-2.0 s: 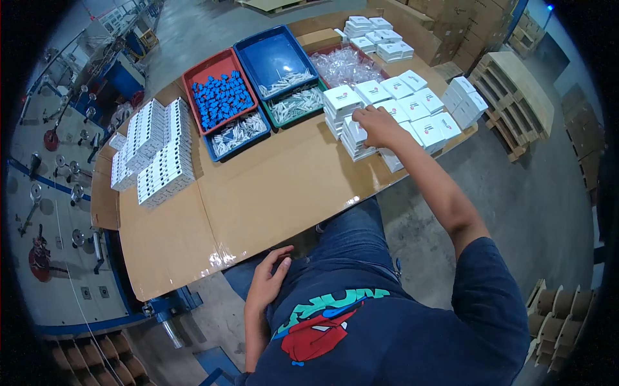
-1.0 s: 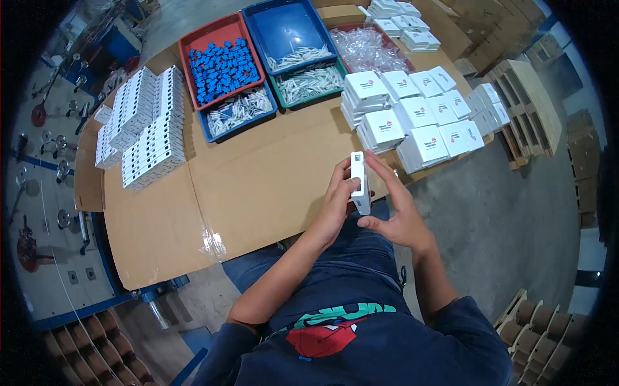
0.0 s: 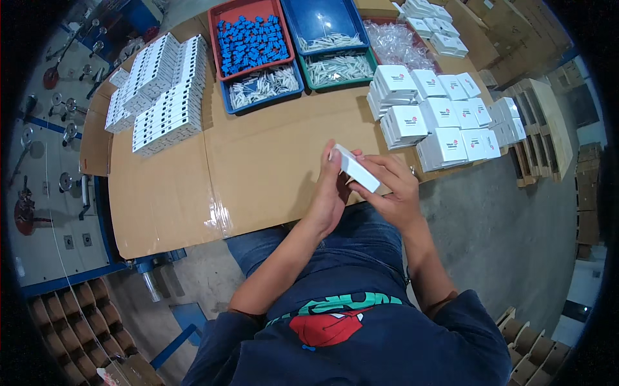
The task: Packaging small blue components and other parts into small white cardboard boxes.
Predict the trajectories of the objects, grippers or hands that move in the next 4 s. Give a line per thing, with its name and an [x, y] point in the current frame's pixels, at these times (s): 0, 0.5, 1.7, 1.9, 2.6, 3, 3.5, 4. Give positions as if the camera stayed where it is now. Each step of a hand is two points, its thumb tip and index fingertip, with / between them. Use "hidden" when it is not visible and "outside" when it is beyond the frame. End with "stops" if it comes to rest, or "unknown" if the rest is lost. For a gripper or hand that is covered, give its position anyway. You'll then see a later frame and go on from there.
white square plastic box base: [354, 170] [342, 173] [341, 179] [343, 181] [333, 178] [341, 175] stops
white square box lid: [359, 167] [350, 171] [347, 178] [349, 180] [340, 175] [347, 173] stops
left hand: [323, 150]/[348, 145] [331, 153]/[357, 158] [329, 172]/[351, 169] [333, 175]/[351, 170] [350, 186]/[322, 138] [305, 167]/[307, 135] [322, 159]/[351, 153] [331, 163]/[355, 164]
right hand: [357, 189]/[360, 160] [336, 204]/[344, 148] [345, 212]/[337, 160] [351, 210]/[341, 162] [370, 190]/[356, 137] [338, 194]/[338, 148] [333, 198]/[334, 152] [342, 202]/[339, 158]

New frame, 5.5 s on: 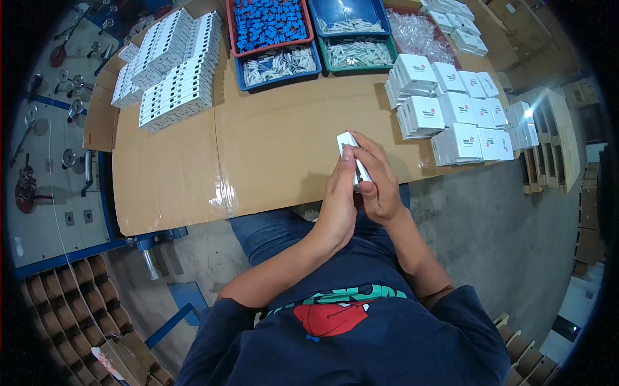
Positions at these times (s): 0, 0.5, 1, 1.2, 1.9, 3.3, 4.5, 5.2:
white square plastic box base: [351, 158] [340, 155] [343, 161] [344, 161] [335, 155] [328, 184] [332, 176] [325, 162]
white square box lid: [358, 157] [344, 151] [355, 159] [354, 157] [341, 151] [334, 183] [340, 173] [376, 136]
left hand: [340, 150]/[367, 154] [329, 145]/[351, 148] [326, 136]/[355, 121] [329, 136]/[353, 122] [352, 184]/[319, 123] [337, 221]/[321, 150] [308, 141]/[346, 145] [297, 137]/[328, 130]
right hand: [359, 185]/[350, 146] [345, 194]/[347, 137] [337, 200]/[350, 126] [347, 197]/[350, 126] [381, 182]/[356, 116] [334, 178]/[320, 155] [326, 201]/[325, 143] [407, 132]/[376, 112]

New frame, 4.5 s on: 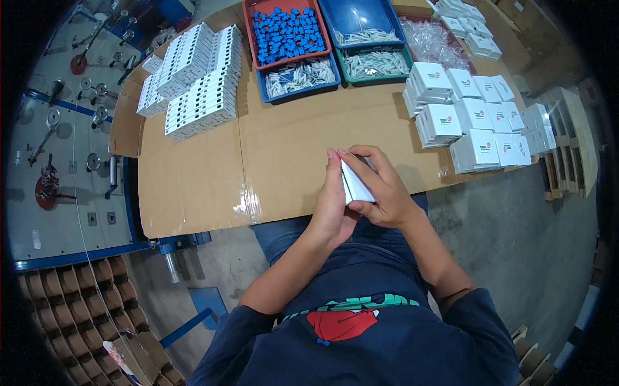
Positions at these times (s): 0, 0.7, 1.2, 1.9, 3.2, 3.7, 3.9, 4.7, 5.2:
white square plastic box base: [350, 184] [344, 171] [314, 174] [314, 158] [312, 154] [313, 159] [311, 158] [313, 157] [307, 157]
white square box lid: [358, 181] [391, 145] [373, 169] [369, 149] stops
left hand: [327, 151]/[364, 155] [317, 147]/[347, 140] [319, 188]/[294, 153] [321, 176]/[294, 145] [322, 168]/[290, 140] [321, 177]/[291, 148] [316, 177]/[286, 149] [318, 180]/[290, 152] [311, 177]/[293, 159]
right hand: [344, 208]/[343, 152] [421, 139]/[392, 121] [377, 164]/[368, 149] [381, 166]/[371, 151] [371, 158]/[371, 140] [392, 154]/[396, 134] [438, 81]/[434, 75] [445, 69]/[446, 67] [453, 35]/[453, 36]

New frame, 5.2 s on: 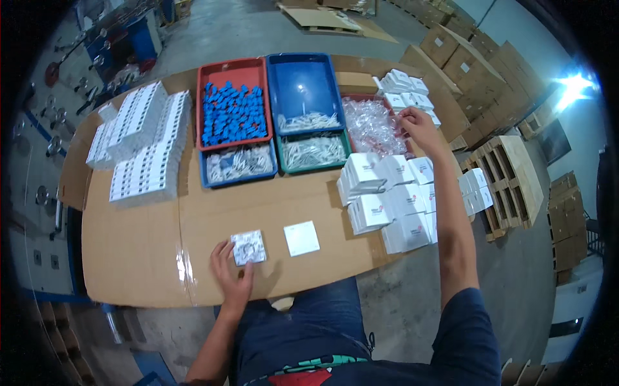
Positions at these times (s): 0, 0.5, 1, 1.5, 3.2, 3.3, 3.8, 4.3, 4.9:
small clear plastic bag: [398, 124] [322, 246] [297, 246] [296, 243] [291, 247] [291, 248] [299, 256] stops
left hand: [249, 262]/[231, 245] [308, 237]/[311, 240] [282, 238]/[280, 238] [285, 235]/[281, 233] [291, 246]/[286, 246] [293, 251]/[287, 248] [308, 266]/[301, 246] stops
right hand: [399, 119]/[399, 119] [332, 233]/[329, 228] [317, 240]/[306, 238] [307, 244]/[302, 245] [307, 248]/[297, 242] [309, 249]/[298, 243] [315, 257]/[305, 250] [312, 262]/[303, 255] [309, 257]/[302, 251]

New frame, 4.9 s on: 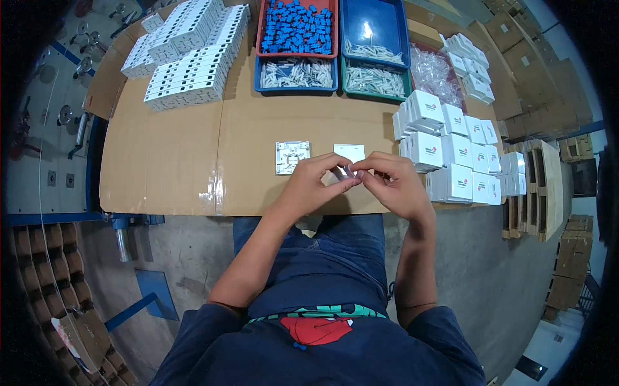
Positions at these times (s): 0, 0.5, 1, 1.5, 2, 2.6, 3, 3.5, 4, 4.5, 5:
small clear plastic bag: [346, 174] [333, 174] [319, 180] [306, 186] [306, 163] [315, 169] [317, 167] [320, 179] [309, 187] [307, 188] [317, 173]
small white plastic wall plug: hidden hidden hidden [373, 72] [366, 73] [316, 160] hidden hidden hidden hidden hidden
small white plastic wall plug: hidden hidden hidden hidden hidden hidden hidden hidden hidden [382, 49] [356, 129]
left hand: [353, 184]/[351, 167] [342, 184]/[336, 165] unknown
right hand: [361, 174]/[354, 166] [381, 79]/[378, 76] [360, 85]/[359, 80] [374, 74]/[372, 71] [366, 73]/[365, 72] [322, 164]/[323, 157] [342, 149]/[339, 145] [366, 90]/[365, 87] [376, 53]/[376, 52] [381, 50]/[386, 48] [363, 130]/[363, 127]

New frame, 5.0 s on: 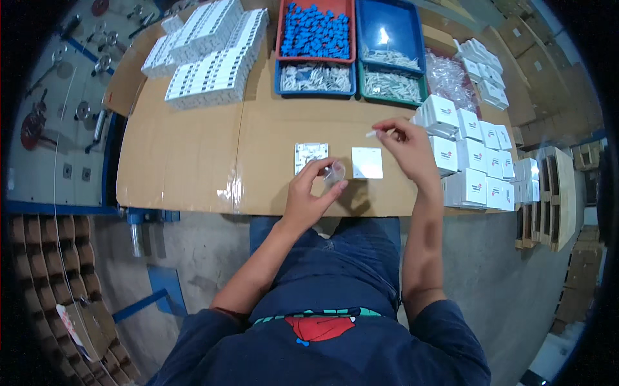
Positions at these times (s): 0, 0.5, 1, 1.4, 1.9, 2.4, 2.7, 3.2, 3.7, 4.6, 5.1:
small clear plastic bag: [334, 175] [328, 182] [310, 170] [313, 181] [305, 189] [302, 182] [300, 180] [307, 176] [303, 180] [308, 182] [313, 190]
small white plastic wall plug: [372, 133] [333, 173] hidden hidden hidden hidden hidden hidden hidden hidden hidden
small white plastic wall plug: hidden hidden hidden hidden hidden hidden [340, 70] [311, 152] [297, 169] hidden hidden
left hand: [341, 183]/[335, 160] [341, 186]/[334, 164] [288, 155]/[320, 150] [299, 167]/[325, 167] [291, 179]/[316, 178] [288, 171]/[314, 169] [284, 170]/[313, 167] [292, 167]/[318, 164] [288, 167]/[316, 168] [292, 172]/[321, 174] [300, 179]/[327, 181]
right hand: [379, 134]/[379, 131] [342, 175]/[344, 171] [359, 159]/[356, 158] [353, 118]/[353, 117] [330, 79]/[327, 76] [336, 73]/[335, 71] [340, 72]/[342, 70] [320, 150]/[319, 147] [306, 168]/[306, 163] [389, 92]/[384, 88] [402, 60]/[404, 57]

